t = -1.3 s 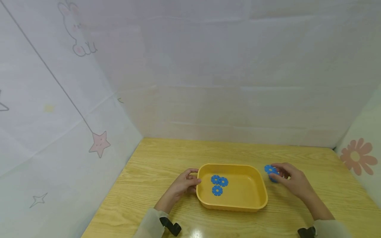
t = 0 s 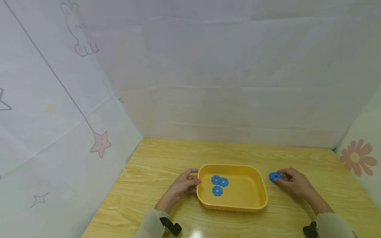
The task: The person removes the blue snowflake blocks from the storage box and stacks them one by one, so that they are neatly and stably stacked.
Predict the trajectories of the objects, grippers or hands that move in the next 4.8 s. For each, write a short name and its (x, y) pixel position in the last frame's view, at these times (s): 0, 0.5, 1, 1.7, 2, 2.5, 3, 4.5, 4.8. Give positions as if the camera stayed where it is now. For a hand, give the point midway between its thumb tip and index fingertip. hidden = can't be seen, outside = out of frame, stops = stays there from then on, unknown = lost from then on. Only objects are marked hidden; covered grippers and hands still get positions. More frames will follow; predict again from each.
right hand: (271, 177) (271, 178) (271, 178) (269, 178) (268, 170) (244, 168) (225, 176) (211, 192) (211, 193)

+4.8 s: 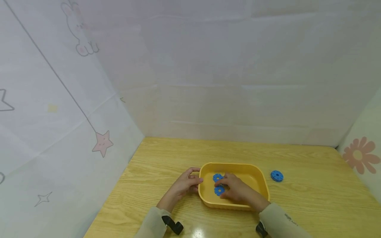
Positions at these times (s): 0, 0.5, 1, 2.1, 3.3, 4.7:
blue snowflake block: (220, 190) (220, 191) (220, 190) (230, 179) (277, 168) (278, 173)
right hand: (213, 192) (213, 192) (213, 192) (224, 180) (270, 168) (272, 175)

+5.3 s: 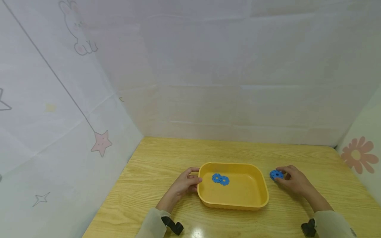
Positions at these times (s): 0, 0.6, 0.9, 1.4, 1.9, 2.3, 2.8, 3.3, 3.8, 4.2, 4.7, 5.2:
blue snowflake block: (224, 180) (224, 180) (224, 180) (224, 180) (224, 180) (224, 180) (224, 180) (224, 180) (225, 182) (228, 183) (231, 181) (241, 173)
right hand: (271, 176) (270, 174) (266, 168) (245, 165) (229, 169) (223, 173) (218, 180) (218, 182) (220, 184) (223, 185) (225, 182) (235, 174)

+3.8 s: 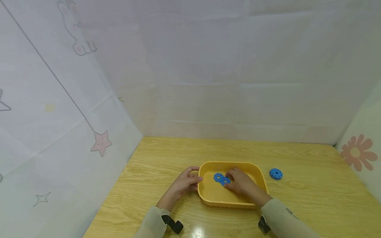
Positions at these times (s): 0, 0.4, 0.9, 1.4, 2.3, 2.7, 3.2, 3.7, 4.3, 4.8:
blue snowflake block: (225, 181) (228, 182) (231, 180) (241, 171) (270, 168) (278, 170) (278, 170) (276, 172) (276, 172) hidden
right hand: (220, 183) (223, 183) (225, 181) (235, 173) (264, 168) (271, 170) (272, 171) (271, 173) (271, 173) (261, 164)

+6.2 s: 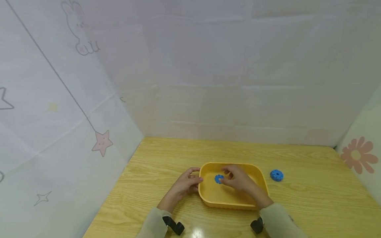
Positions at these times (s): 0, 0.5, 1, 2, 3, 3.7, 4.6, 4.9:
blue snowflake block: (219, 179) (220, 179) (220, 181) (221, 178) (243, 171) (264, 167) (279, 170) (279, 172)
right hand: (216, 176) (213, 180) (214, 182) (215, 180) (238, 172) (258, 168) (273, 170) (274, 173)

